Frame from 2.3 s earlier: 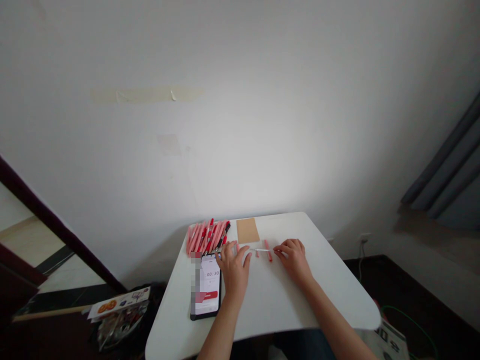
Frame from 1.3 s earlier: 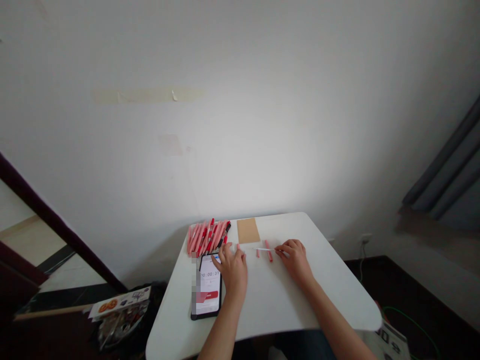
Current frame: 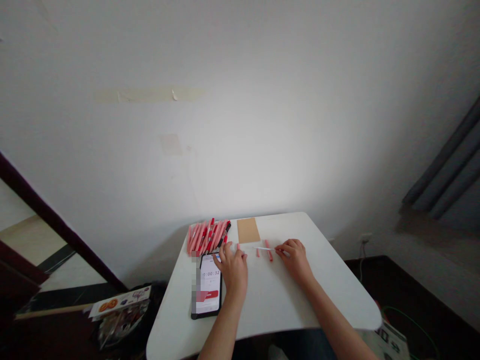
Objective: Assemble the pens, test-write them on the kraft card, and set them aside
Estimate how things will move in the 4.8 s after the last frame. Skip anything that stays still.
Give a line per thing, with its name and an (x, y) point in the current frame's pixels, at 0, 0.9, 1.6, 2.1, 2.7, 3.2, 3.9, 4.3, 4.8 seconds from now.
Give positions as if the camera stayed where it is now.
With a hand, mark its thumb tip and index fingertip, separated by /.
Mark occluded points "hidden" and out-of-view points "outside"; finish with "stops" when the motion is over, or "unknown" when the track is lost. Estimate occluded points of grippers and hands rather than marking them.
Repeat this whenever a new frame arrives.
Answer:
white pen refill: (265, 249) (261, 254) (260, 253) (246, 246) (246, 249) (244, 247) (240, 247) stops
left hand: (242, 257)/(242, 254) (252, 256)/(252, 253) (251, 256)/(252, 253) (242, 253)/(242, 252) (248, 260)/(246, 257) (249, 260)/(246, 257) (243, 259)/(242, 255) (242, 258)/(239, 250) (243, 259)/(240, 249)
right hand: (277, 250)/(275, 250) (275, 251)/(272, 251) (274, 253)/(271, 252) (277, 249)/(274, 246) (278, 250)/(274, 247) (279, 250)/(274, 248) (279, 250)/(274, 248) (279, 250)/(275, 248) (268, 252)/(265, 244)

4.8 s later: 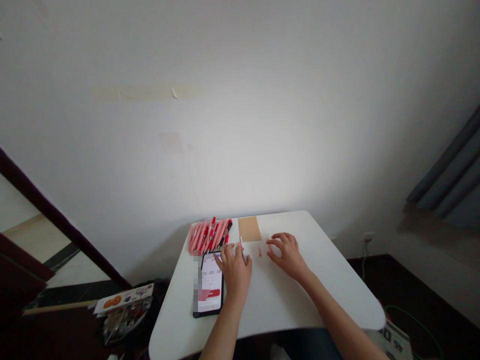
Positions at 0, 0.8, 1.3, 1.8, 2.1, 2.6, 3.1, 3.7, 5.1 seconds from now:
left hand: (245, 257)/(242, 247) (250, 257)/(248, 252) (255, 257)/(253, 252) (256, 251)/(257, 251) (255, 252)/(257, 253) (253, 253)/(256, 252) (255, 251)/(257, 250) (257, 251)/(259, 251) (261, 254)/(263, 252)
right hand: (270, 251)/(267, 243) (270, 254)/(264, 246) (269, 251)/(266, 244) (282, 243)/(283, 240) (281, 244)/(285, 243) (282, 244)/(285, 246) (275, 244)/(274, 245) (273, 248)/(271, 248) (270, 248)/(271, 255)

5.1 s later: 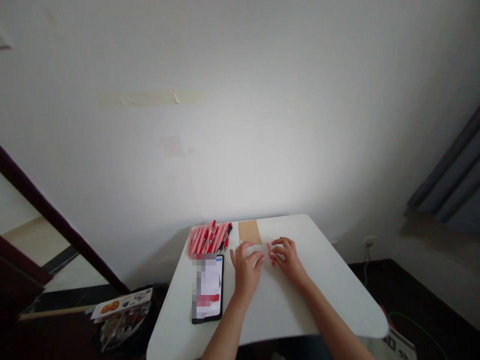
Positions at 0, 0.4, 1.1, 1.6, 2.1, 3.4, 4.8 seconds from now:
pink pen barrel with red end: (271, 254) (271, 254) (269, 257) (271, 249) (269, 253) (273, 248) (278, 246)
left hand: (262, 258)/(263, 256) (261, 259)/(263, 257) (255, 257)/(257, 256) (256, 257)/(257, 256) (258, 257)/(260, 256) (255, 255)/(252, 250) (251, 254)/(249, 249)
right hand: (271, 252)/(271, 260) (269, 254)/(270, 259) (274, 254)/(268, 251) (276, 249)/(272, 247) (273, 251)/(269, 249) (275, 248)/(271, 245) (277, 245)/(279, 242)

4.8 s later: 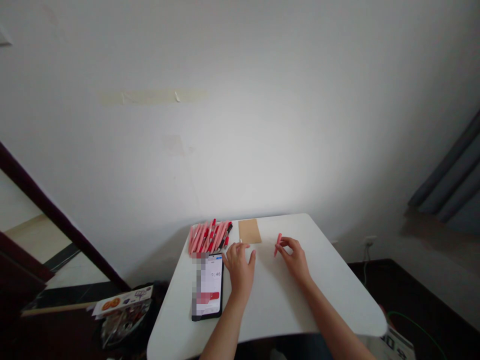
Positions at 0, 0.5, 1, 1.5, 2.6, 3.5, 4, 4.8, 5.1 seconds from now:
white pen refill: hidden (242, 246) (242, 246) (242, 247) (242, 247) (247, 249) (253, 249) (263, 253) (264, 252)
left hand: (251, 253)/(249, 248) (247, 255)/(246, 247) (243, 255)/(242, 250) (244, 256)/(242, 249) (245, 257)/(242, 248) (245, 257)/(244, 254) (247, 255)/(248, 256) (257, 255)/(257, 252) (256, 254)/(258, 254)
right hand: (277, 244)/(279, 241) (275, 248)/(271, 244) stops

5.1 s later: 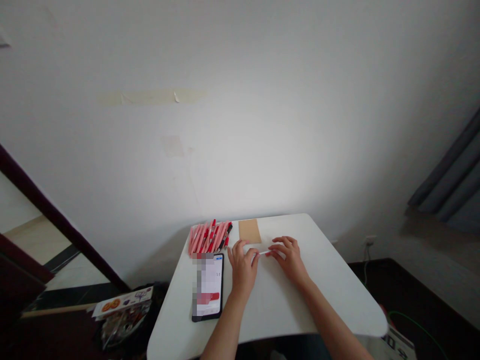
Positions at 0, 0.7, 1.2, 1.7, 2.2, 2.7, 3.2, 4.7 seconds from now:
left hand: (256, 255)/(258, 254) (243, 256)/(242, 253) (241, 256)/(242, 255) (247, 255)/(249, 255) (249, 254)/(251, 254) (251, 255)/(254, 255) (251, 255)/(254, 252) (244, 251)/(247, 248)

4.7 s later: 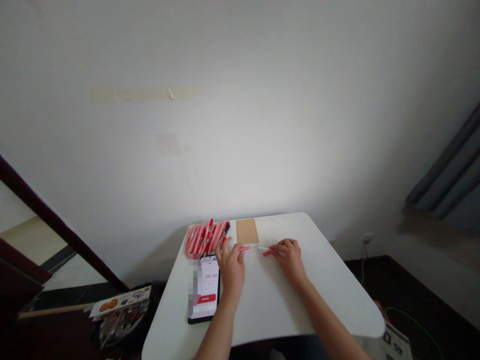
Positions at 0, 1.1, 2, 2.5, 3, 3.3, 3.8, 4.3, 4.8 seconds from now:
pink pen front section: (245, 247) (253, 253) (253, 253) (252, 252) (250, 248) (248, 248) (250, 251) (254, 253) (256, 255)
left hand: (240, 251)/(244, 248) (250, 254)/(253, 251) (251, 254)/(254, 253) (249, 252)/(251, 252) (245, 250)/(247, 249) (243, 251)/(245, 248) (247, 252)/(249, 250) (251, 253)/(253, 252) (255, 255)/(255, 254)

